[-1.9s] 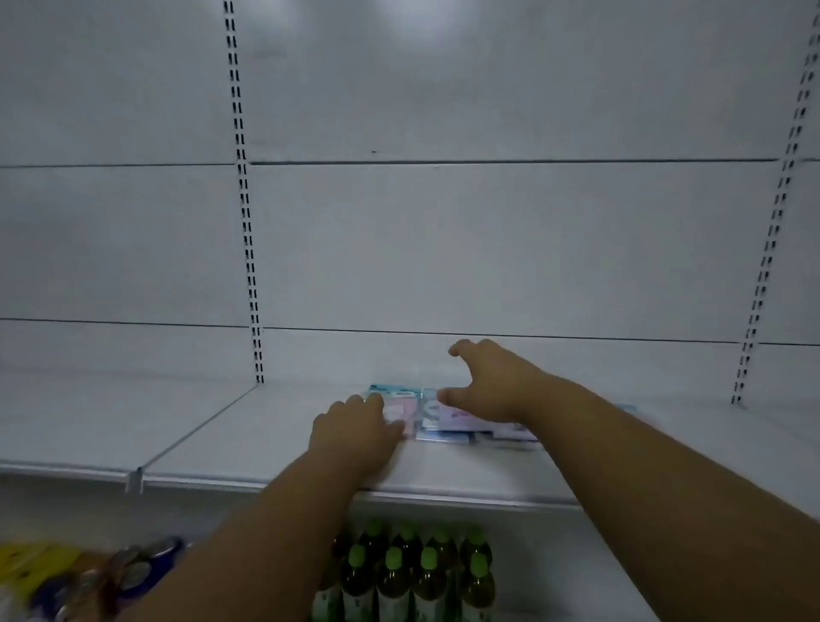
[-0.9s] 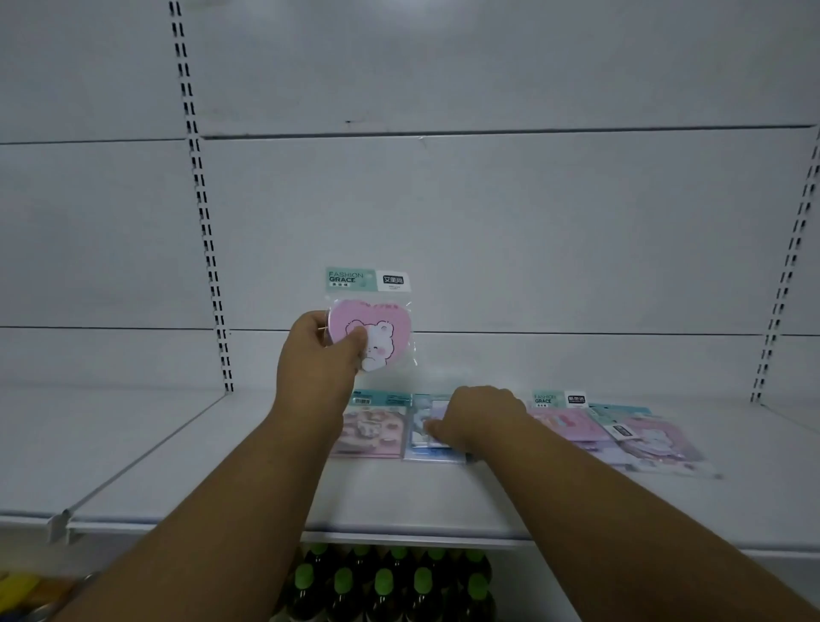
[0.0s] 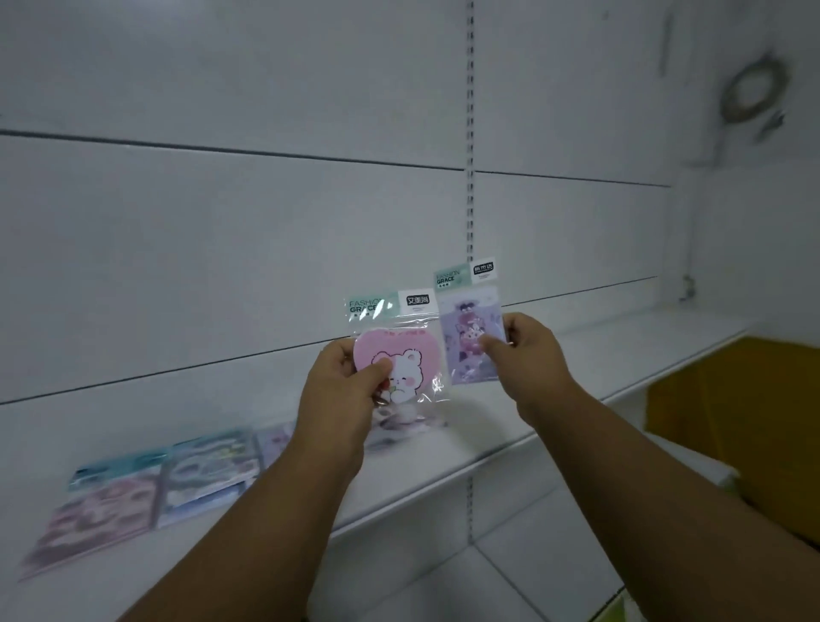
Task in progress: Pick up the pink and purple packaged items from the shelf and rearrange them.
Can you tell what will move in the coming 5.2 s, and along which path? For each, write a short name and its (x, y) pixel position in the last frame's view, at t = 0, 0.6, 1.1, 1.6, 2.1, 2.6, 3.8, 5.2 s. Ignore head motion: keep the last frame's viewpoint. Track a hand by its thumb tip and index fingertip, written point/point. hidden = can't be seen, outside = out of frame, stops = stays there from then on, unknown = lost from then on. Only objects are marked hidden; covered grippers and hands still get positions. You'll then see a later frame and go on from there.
pink heart-shaped bear notepad: (397, 363) (618, 327) (572, 335) (564, 353) (557, 357) stops
purple cartoon notebook packet: (470, 331) (666, 305) (610, 299) (613, 310) (622, 320) (616, 342) hidden (620, 348)
pink girl notebook packet: (340, 421) (340, 421) (340, 421) (340, 421) (340, 421) (340, 421) (340, 421) (320, 371)
left hand: (383, 365)/(379, 353) (609, 327)/(606, 319) (571, 333)/(566, 335) (561, 354)/(557, 356) (590, 306)/(597, 315) (581, 333)/(579, 333) (430, 445)/(405, 445) (300, 373)/(297, 379)
right hand: (486, 336)/(482, 336) (675, 307)/(678, 305) (614, 304)/(615, 301) (614, 313)/(613, 311) (625, 317)/(623, 317) (621, 338)/(636, 328) (447, 370)/(434, 347) (387, 408)/(409, 391)

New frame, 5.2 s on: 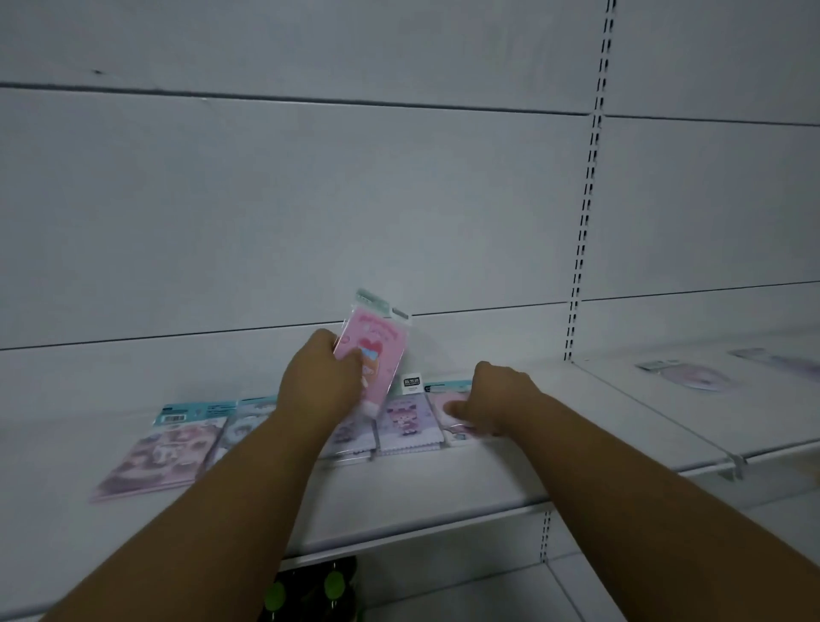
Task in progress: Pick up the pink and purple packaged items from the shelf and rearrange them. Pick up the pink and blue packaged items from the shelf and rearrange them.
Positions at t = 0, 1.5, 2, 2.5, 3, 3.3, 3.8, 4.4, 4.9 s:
pink girl notebook packet: (372, 353) (656, 320) (698, 322) (771, 322) (802, 347) (785, 367) hidden hidden hidden
pink heart-shaped bear notepad: (469, 413) (682, 351) (684, 376) stops
left hand: (350, 351)/(347, 357) (645, 322)/(644, 320) (687, 323)/(684, 320) (755, 321)/(745, 327) (747, 321)/(742, 322) (735, 339)/(718, 336) (697, 333)/(687, 325) (447, 450)/(422, 441) (439, 437)/(407, 439)
right hand: (447, 404)/(477, 388) (710, 338)/(707, 341) (701, 362)/(726, 359) (803, 325)/(801, 328) outside (807, 359)/(819, 352) (758, 301)/(744, 284) (501, 352)/(492, 329) (439, 355)/(440, 345)

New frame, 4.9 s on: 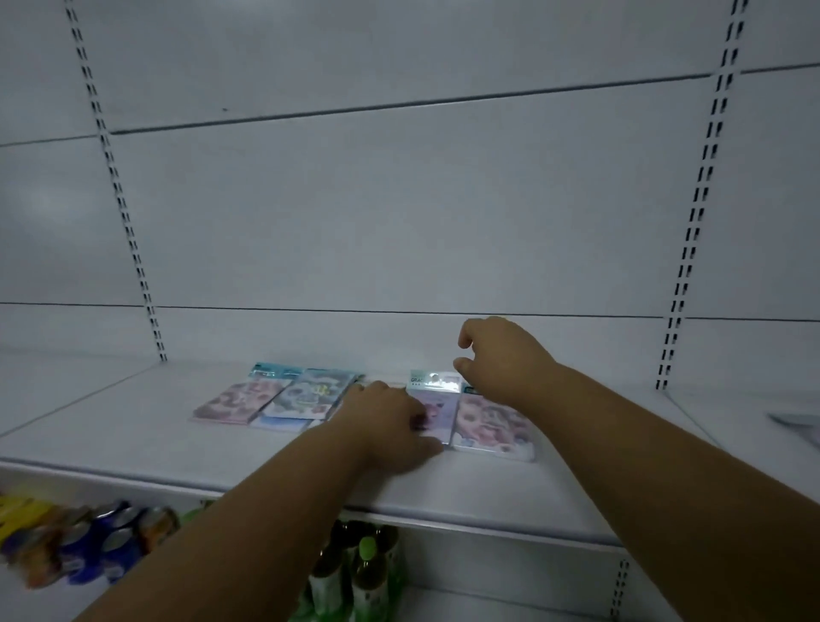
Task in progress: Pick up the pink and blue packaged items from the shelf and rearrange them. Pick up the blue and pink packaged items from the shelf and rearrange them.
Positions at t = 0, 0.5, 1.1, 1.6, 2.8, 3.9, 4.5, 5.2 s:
purple cartoon notebook packet: (436, 413) (426, 401) (438, 361) (715, 406) outside outside stops
pink unicorn notebook packet: (492, 426) (480, 419) (525, 364) outside outside outside outside hidden
left hand: (440, 438)/(416, 432) (408, 378)/(410, 392) (419, 381)/(388, 348) (704, 435)/(699, 416) outside outside outside (491, 589)/(465, 568)
right hand: (458, 356)/(465, 346) (461, 425)/(510, 416) (554, 391)/(541, 381) outside outside outside outside (527, 406)/(517, 355)

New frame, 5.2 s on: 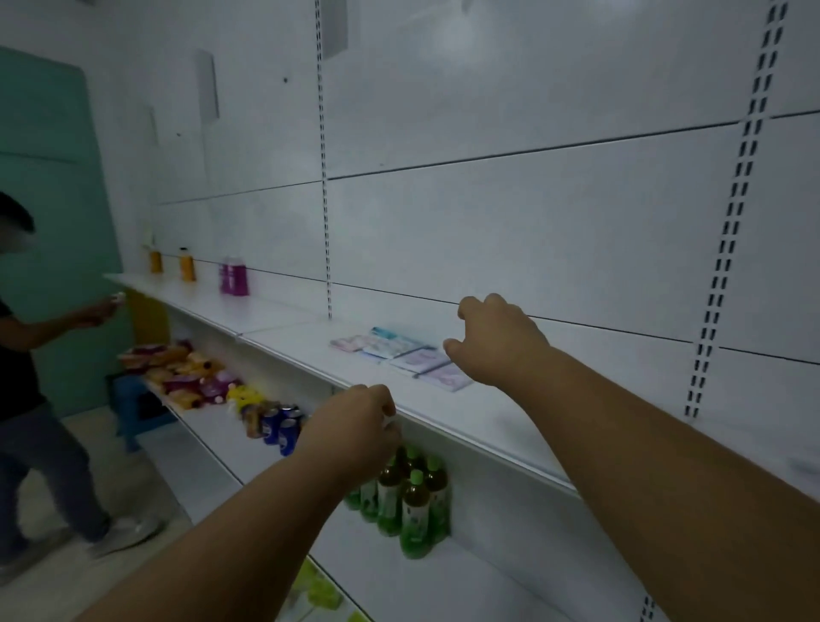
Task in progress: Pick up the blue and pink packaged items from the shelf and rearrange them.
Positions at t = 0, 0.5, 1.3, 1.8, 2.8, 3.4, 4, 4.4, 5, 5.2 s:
blue-gray unicorn notebook packet: (391, 344) (391, 344) (387, 330) (366, 292) outside outside outside outside hidden hidden
purple cartoon notebook packet: (420, 360) (420, 360) (419, 361) (425, 346) outside outside outside outside stops
left hand: (400, 414)/(395, 405) (365, 349)/(361, 346) (377, 316)/(381, 318) (362, 294)/(360, 291) outside outside outside outside outside outside
right hand: (448, 335)/(463, 313) (390, 321)/(405, 308) (403, 350)/(430, 358) (415, 342)/(421, 344) outside outside outside outside outside outside

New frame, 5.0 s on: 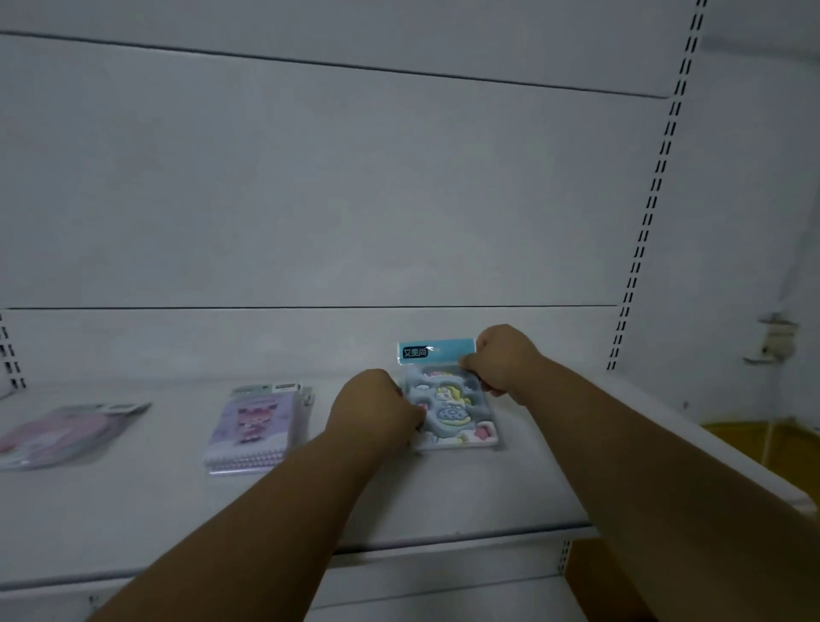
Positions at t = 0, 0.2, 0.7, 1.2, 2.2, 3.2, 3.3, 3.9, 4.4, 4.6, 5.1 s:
blue-gray unicorn notebook packet: (447, 399) (444, 406) hidden hidden hidden hidden hidden (453, 422) stops
blue-gray unicorn notebook packet: outside outside outside outside outside outside outside outside outside outside (65, 296)
lilac cat notebook packet: hidden hidden hidden outside outside outside outside outside (9, 363) (156, 354) (261, 406)
left hand: (420, 408)/(402, 408) (415, 414)/(397, 402) (268, 372)/(252, 355) outside outside outside outside outside outside (21, 335)/(37, 322) (103, 328)/(114, 310)
right hand: (462, 361)/(475, 365) (459, 377)/(469, 370) (267, 328)/(288, 298) outside outside outside outside outside (31, 378)/(26, 347) (176, 366)/(175, 341) (273, 406)/(289, 410)

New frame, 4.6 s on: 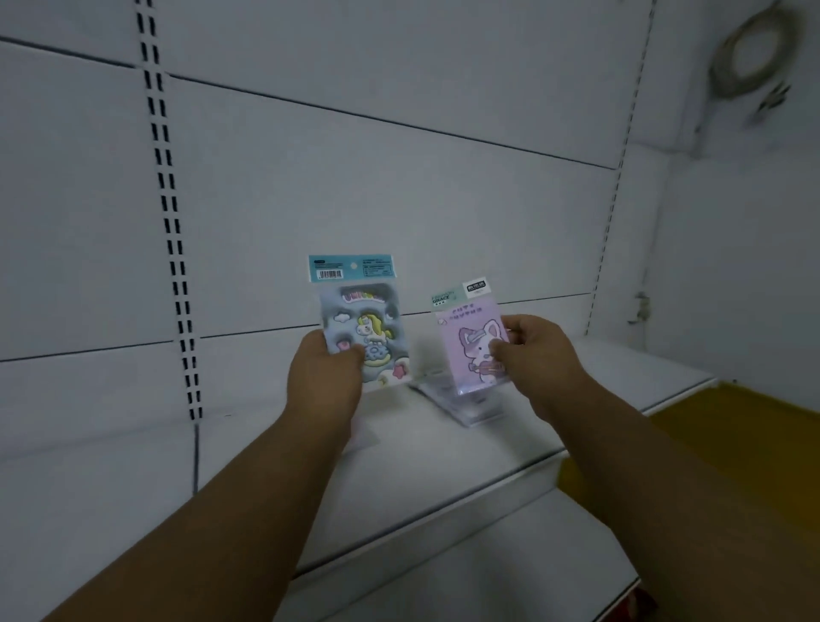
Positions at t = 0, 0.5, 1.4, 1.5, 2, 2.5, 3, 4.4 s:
blue-gray unicorn notebook packet: (360, 326) (393, 310) (557, 342) (560, 344) (532, 368) (535, 360) stops
lilac cat notebook packet: (473, 341) (456, 383) (447, 395) stops
left hand: (358, 344)/(354, 335) (400, 333)/(394, 320) (557, 358)/(543, 353) (562, 358)/(550, 355) (539, 368)/(525, 371) (459, 385)/(430, 383) unknown
right hand: (496, 346)/(485, 331) (468, 380)/(483, 379) (560, 305)/(567, 312) (560, 309)/(566, 315) (530, 346)/(536, 336) (465, 329)/(456, 303) unknown

